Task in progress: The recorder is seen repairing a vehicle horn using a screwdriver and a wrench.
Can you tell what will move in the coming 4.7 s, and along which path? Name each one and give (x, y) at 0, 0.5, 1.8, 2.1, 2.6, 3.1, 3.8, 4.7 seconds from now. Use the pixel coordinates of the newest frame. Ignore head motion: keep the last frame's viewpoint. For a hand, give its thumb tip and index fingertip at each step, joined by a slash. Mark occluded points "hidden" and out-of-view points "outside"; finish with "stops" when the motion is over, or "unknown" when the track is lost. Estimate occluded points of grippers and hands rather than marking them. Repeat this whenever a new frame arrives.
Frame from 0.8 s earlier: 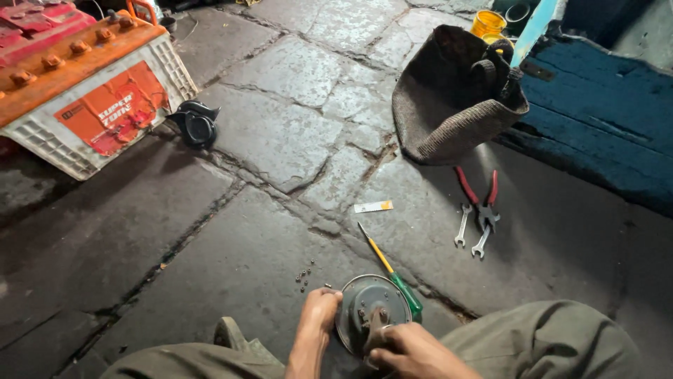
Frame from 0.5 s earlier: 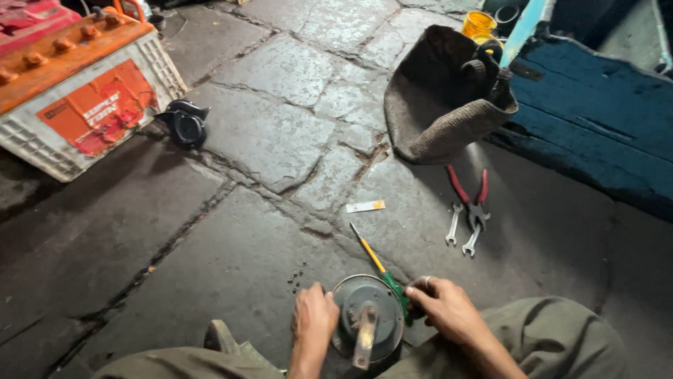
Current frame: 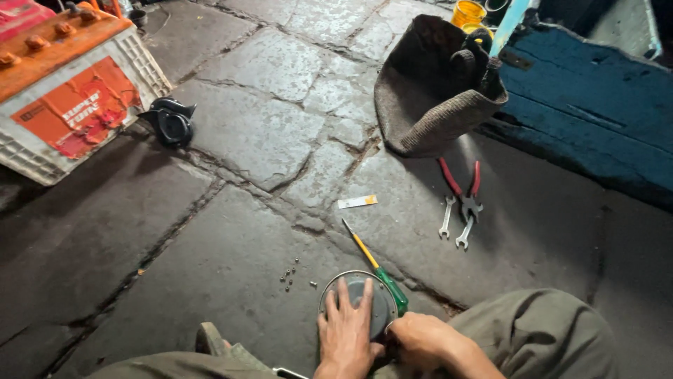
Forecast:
round metal disc horn with bracket: (359, 310) (340, 286) (366, 358) (371, 363) (371, 363) (375, 362) (375, 367) (373, 353)
long silver ring wrench: (290, 374) outside (478, 312) (444, 316) (438, 315) (436, 309) (431, 312) (417, 297)
left hand: (384, 340)/(363, 275) (323, 299)/(366, 266) (369, 377)/(382, 359) outside/(377, 341) outside/(383, 347) outside/(383, 351) outside/(383, 350) (392, 370)/(381, 347)
right hand: (394, 347)/(397, 341) (306, 375)/(310, 371) (448, 342)/(420, 320) (425, 355)/(399, 328) (429, 353)/(404, 332) (419, 345)/(413, 340) (406, 354)/(420, 352) (430, 345)/(402, 333)

